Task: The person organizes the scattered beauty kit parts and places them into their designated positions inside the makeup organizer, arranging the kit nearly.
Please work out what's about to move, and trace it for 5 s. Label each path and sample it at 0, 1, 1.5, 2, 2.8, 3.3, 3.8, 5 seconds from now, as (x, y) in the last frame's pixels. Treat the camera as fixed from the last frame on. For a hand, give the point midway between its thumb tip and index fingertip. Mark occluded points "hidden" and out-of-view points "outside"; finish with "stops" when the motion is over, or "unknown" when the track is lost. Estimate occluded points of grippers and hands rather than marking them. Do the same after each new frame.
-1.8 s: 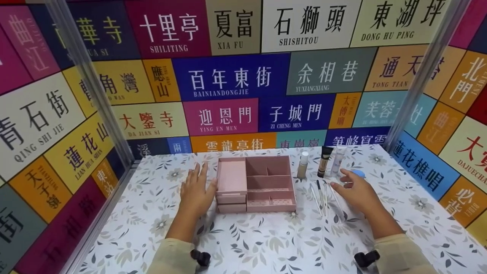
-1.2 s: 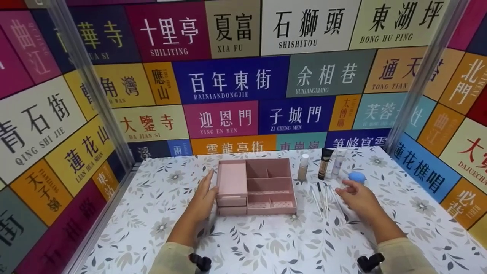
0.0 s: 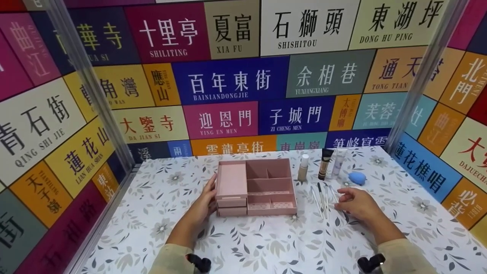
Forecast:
white makeup brush with gray end: (338, 203) (339, 201) (339, 197) (322, 189) (273, 180) (251, 173) (236, 169) (221, 176)
right hand: (341, 195) (346, 196) (343, 190) (326, 182) (277, 172) (255, 165) (240, 163) (227, 170)

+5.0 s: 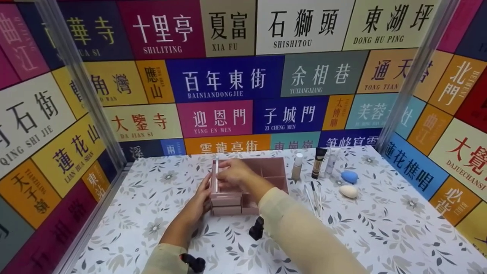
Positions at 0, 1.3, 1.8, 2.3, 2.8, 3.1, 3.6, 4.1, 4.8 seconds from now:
right hand: (222, 169) (241, 168) (266, 175) (294, 174) (313, 173) (321, 174) (324, 177) (325, 186) (325, 192)

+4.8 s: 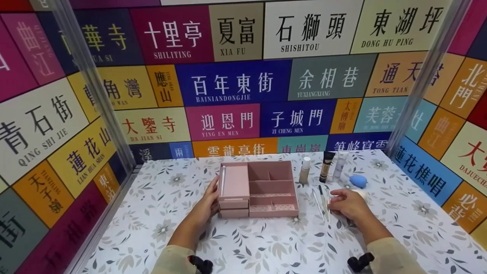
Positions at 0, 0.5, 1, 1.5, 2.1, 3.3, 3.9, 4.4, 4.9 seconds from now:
slim white makeup brush: (329, 205) (329, 205) (330, 207) (332, 206) (333, 202) (297, 193) (262, 181) (244, 176) (233, 175)
right hand: (333, 196) (333, 197) (335, 199) (336, 198) (337, 191) (301, 179) (266, 169) (248, 165) (237, 163)

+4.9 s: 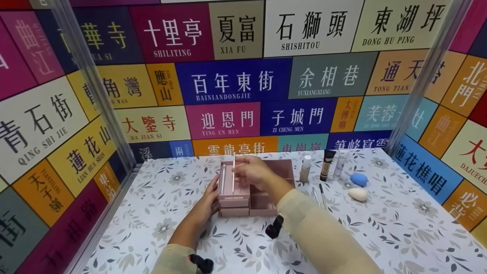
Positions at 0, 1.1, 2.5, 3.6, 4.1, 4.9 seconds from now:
right hand: (238, 162) (237, 166) (268, 179) (321, 175) (329, 179) (328, 191)

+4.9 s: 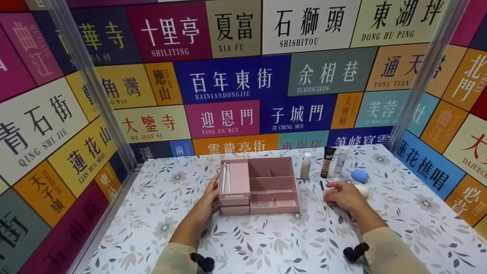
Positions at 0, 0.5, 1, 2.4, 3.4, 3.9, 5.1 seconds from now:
white makeup brush with black tip: (325, 196) (326, 197) (326, 196) (323, 188) (293, 188) (266, 182) (238, 172)
right hand: (329, 188) (329, 192) (331, 192) (326, 179) (298, 176) (270, 169) (242, 163)

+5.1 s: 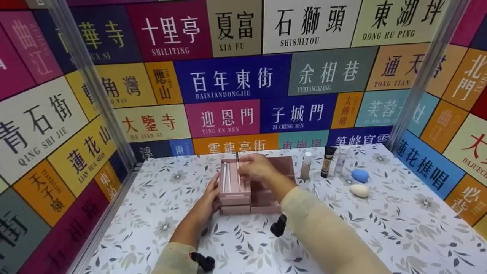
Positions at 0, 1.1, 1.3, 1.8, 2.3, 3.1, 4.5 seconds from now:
right hand: (243, 162) (242, 162) (246, 159) (266, 166) (282, 169) (317, 170) (321, 188)

